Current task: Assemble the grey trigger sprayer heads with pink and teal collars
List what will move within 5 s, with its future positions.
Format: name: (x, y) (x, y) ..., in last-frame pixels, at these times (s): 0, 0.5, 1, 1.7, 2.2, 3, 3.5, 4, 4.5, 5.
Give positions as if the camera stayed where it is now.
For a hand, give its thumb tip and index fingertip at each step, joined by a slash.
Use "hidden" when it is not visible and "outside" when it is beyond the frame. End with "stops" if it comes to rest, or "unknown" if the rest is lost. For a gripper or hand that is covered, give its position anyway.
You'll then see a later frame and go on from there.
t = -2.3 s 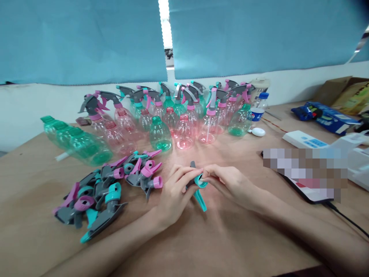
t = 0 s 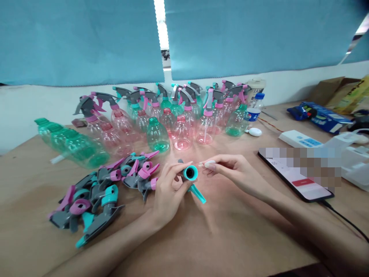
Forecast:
grey sprayer head with teal collar: (190, 178) (192, 181) (191, 183) (192, 182) (194, 186) (194, 189) (190, 184) (189, 184) (190, 186) (192, 192)
small white gasket ring: (210, 165) (201, 180) (202, 178) (196, 178) (198, 182) (201, 185) (196, 178) (195, 177) (195, 177) (188, 178)
left hand: (192, 178)/(192, 165) (198, 183)/(199, 170) (197, 183)/(199, 170) (197, 183)/(199, 170) (199, 184)/(201, 173) (200, 188)/(204, 175) (198, 184)/(199, 170) (197, 182)/(198, 167) (197, 183)/(197, 169) (192, 183)/(187, 163)
right hand: (209, 167)/(202, 169) (203, 181)/(203, 180) (205, 181)/(202, 167) (213, 172)/(211, 162) (207, 185)/(204, 180) (205, 186)/(206, 186) (199, 200)/(196, 183) (199, 197)/(194, 183) (201, 196)/(197, 181) (206, 192)/(209, 167)

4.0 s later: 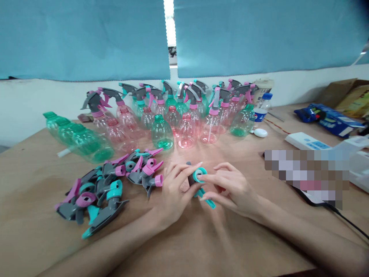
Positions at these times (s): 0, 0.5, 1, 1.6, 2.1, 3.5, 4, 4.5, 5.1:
grey sprayer head with teal collar: (198, 181) (197, 181) (193, 181) (166, 187) (134, 179) (133, 194) stops
grey sprayer head with pink collar: (76, 204) (76, 204) (76, 204) (76, 204) (76, 204) (76, 204) (72, 205) (68, 207) (193, 199)
small white gasket ring: hidden hidden hidden hidden hidden hidden hidden (62, 222) (196, 201)
left hand: (201, 180)/(204, 165) (202, 182)/(202, 167) (196, 181)/(192, 161) (156, 204)/(151, 186) (105, 200)/(100, 176) (48, 211)/(63, 196) unknown
right hand: (204, 195)/(199, 181) (205, 194)/(202, 179) (211, 190)/(215, 166) (151, 211)/(152, 181) (122, 183)/(126, 166) (124, 202)/(126, 183) (96, 246)/(89, 226) (91, 264)/(87, 221) (200, 206)/(188, 197)

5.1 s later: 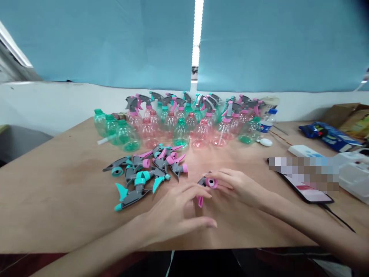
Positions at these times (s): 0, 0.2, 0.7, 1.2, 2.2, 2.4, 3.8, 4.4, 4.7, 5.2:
grey sprayer head with pink collar: (206, 185) (210, 179) (203, 175) (200, 175) (205, 179) (207, 180) (206, 180) (205, 177) stops
small white gasket ring: (212, 182) (217, 176) (211, 169) (209, 169) (213, 171) (214, 172) hidden hidden hidden (211, 169)
left hand: (211, 215)/(209, 200) (214, 185)/(215, 179) (209, 172)/(214, 164) (208, 172)/(211, 166) (212, 177)/(216, 166) (213, 177)/(217, 167) (213, 177)/(216, 169) (212, 175)/(214, 166) (210, 174)/(213, 166) (209, 174)/(213, 163)
right hand: (214, 186)/(205, 179) (222, 179)/(214, 172) (220, 175)/(220, 164) (216, 189)/(210, 170) (217, 184)/(213, 169) (217, 185)/(214, 171) (212, 178)/(212, 178) (215, 173)/(216, 176) (215, 174)/(215, 172) (217, 174)/(212, 167)

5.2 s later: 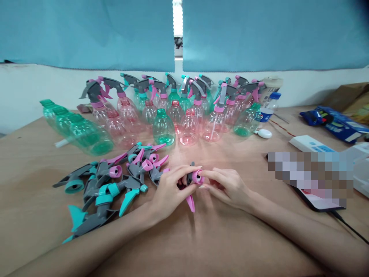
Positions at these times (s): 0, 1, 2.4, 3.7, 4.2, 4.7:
grey sprayer head with pink collar: (193, 181) (192, 180) (196, 188) stops
small white gasket ring: (199, 177) (198, 176) hidden (208, 170) (212, 175) (194, 181)
left hand: (196, 183)/(201, 170) (198, 182)/(201, 167) (202, 191)/(207, 179) (201, 187)/(200, 170) (197, 184)/(202, 165) (199, 186)/(202, 166)
right hand: (205, 186)/(199, 176) (206, 185)/(198, 174) (201, 198)/(204, 193) (211, 172)/(208, 175) (214, 174)/(210, 183) (199, 181)/(186, 175)

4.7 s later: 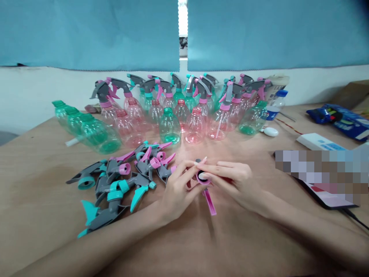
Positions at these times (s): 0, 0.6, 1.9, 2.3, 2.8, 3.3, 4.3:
left hand: (207, 182)/(210, 162) (208, 180)/(205, 168) (204, 176)/(202, 163) (198, 175)/(202, 165) (200, 175)/(204, 163) (201, 175)/(205, 161) (204, 177)/(205, 164)
right hand: (208, 177)/(195, 170) (213, 169)/(221, 178) (209, 166)/(212, 171) (202, 166)/(207, 169) (206, 168)/(212, 171) (209, 171)/(216, 176) (208, 164)/(213, 169)

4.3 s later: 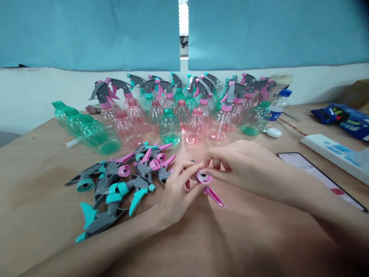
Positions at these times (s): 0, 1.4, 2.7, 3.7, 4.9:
grey sprayer head with pink collar: (204, 180) (248, 160) stops
grey sprayer head with pink collar: (163, 175) hidden (168, 182) (199, 179) (195, 184)
small white gasket ring: (204, 176) (245, 163) stops
left hand: (204, 180)/(206, 167) (193, 180)/(195, 174) (172, 188)/(172, 178) (204, 186)/(202, 177) (205, 189)/(202, 177)
right hand: (209, 167)/(214, 172) (230, 142)/(231, 141) (180, 197)/(172, 179) (210, 192)/(214, 182) (204, 196)/(203, 190)

